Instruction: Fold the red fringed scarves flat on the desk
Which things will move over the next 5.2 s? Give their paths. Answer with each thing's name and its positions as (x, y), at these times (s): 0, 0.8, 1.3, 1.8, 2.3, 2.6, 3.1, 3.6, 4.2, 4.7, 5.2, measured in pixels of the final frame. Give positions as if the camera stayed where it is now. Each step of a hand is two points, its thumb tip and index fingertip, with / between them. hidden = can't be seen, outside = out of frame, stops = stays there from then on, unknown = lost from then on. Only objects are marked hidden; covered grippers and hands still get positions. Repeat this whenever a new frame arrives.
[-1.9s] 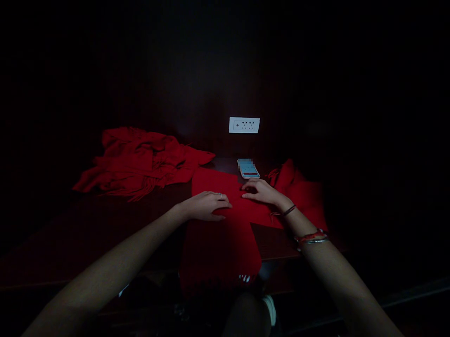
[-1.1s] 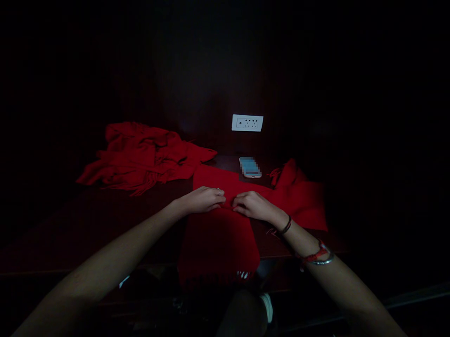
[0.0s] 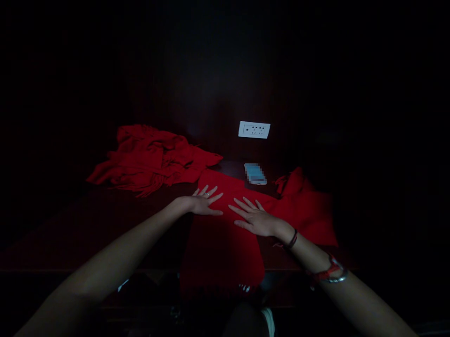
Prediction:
red fringed scarf: (236, 206) (236, 210) (235, 208) (235, 208) (238, 203) (236, 207) (236, 208) (234, 205) (240, 204) (242, 206) (249, 210)
left hand: (223, 215)/(223, 195) (221, 218)/(217, 192) (224, 214)/(221, 189) (221, 202)/(216, 188) unknown
right hand: (236, 224)/(230, 207) (234, 205)/(236, 194) (238, 196)/(244, 197) (242, 195)/(251, 192) (262, 181)/(260, 180) (250, 190)/(252, 190) (244, 203)/(258, 193) (236, 220)/(233, 212) (247, 213)/(244, 214) (256, 219)/(249, 223) (279, 231)/(271, 235)

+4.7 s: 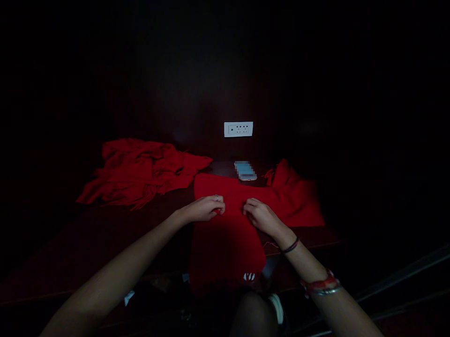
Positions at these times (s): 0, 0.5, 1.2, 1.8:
left hand: (217, 211)/(221, 216) (233, 202)/(236, 198) (230, 208)/(226, 192) (222, 195)/(218, 183)
right hand: (249, 213)/(243, 217) (271, 220)/(265, 225) (259, 209)/(254, 207) (236, 201)/(241, 191)

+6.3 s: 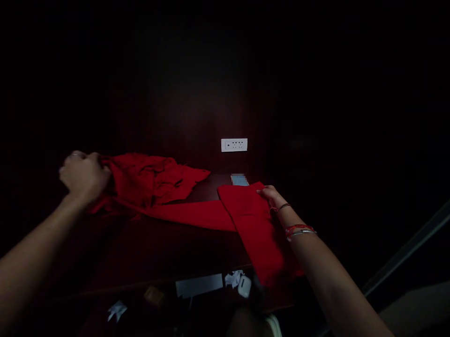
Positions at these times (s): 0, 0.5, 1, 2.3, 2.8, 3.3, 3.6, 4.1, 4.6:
red fringed scarf: (229, 215) (225, 220) (225, 221) (224, 218) (219, 222) stops
left hand: (107, 165)/(103, 161) (213, 217)/(213, 206) (224, 205)/(218, 195) (219, 208)/(219, 203) (212, 204)/(211, 197) (221, 199)/(214, 190) (217, 195)/(204, 189) (222, 188)/(210, 180) (224, 192)/(216, 182)
right hand: (257, 192)/(256, 191) (253, 202)/(254, 198) (247, 198)/(253, 190) (239, 193)/(238, 195) (243, 200)/(241, 199) (243, 196)/(241, 195) (243, 196)/(240, 194) (244, 195)/(242, 193) (244, 187)/(243, 185)

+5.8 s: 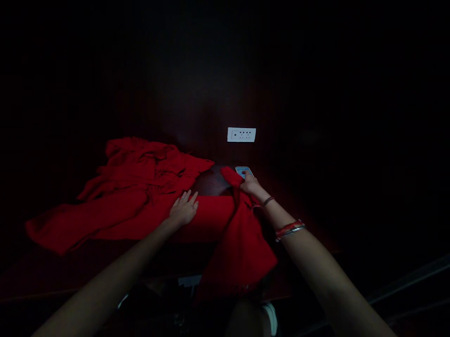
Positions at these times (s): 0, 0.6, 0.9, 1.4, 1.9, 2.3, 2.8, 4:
red fringed scarf: (217, 217) (223, 217) (224, 216) (228, 213) (228, 212) (230, 213) (230, 213) (234, 214)
left hand: (196, 203)/(195, 193) (236, 211)/(232, 197) (243, 221)/(236, 200) (231, 207)/(227, 196) (248, 230)/(244, 214) (246, 217)/(244, 210) (257, 220)/(246, 198) (243, 214)/(241, 201)
right hand: (240, 188)/(242, 176) (268, 198)/(277, 181) (272, 199)/(276, 181) (271, 221)/(266, 195) (272, 223)/(274, 197) (281, 220)/(274, 201) unknown

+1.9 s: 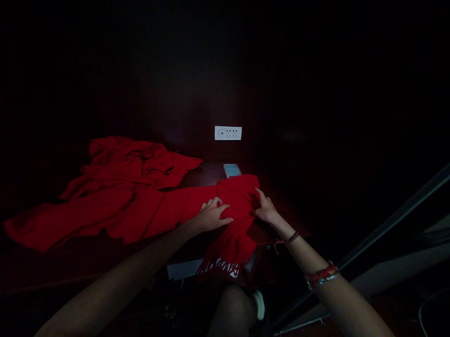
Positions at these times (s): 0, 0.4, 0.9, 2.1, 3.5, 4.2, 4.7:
red fringed scarf: (214, 206) (216, 207) (215, 206) (220, 208) (223, 209) stops
left hand: (232, 222)/(229, 208) (230, 209)/(230, 203) (240, 212)/(231, 193) (228, 207)/(226, 196) (233, 198)/(229, 189) (231, 196)/(221, 185) (232, 193)/(229, 185)
right hand: (254, 214)/(257, 191) (264, 211)/(258, 195) unknown

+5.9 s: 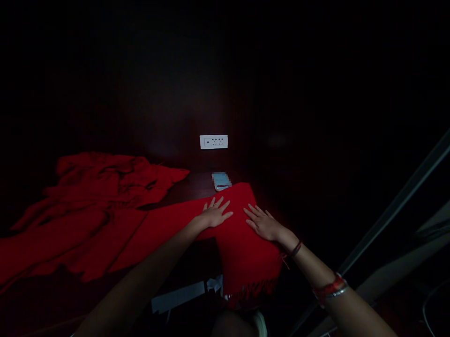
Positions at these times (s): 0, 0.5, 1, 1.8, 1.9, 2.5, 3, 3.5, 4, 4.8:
red fringed scarf: (214, 222) (211, 222) (189, 223) (180, 224) (181, 225) (185, 218) (189, 219) (190, 222) (192, 225) (198, 227)

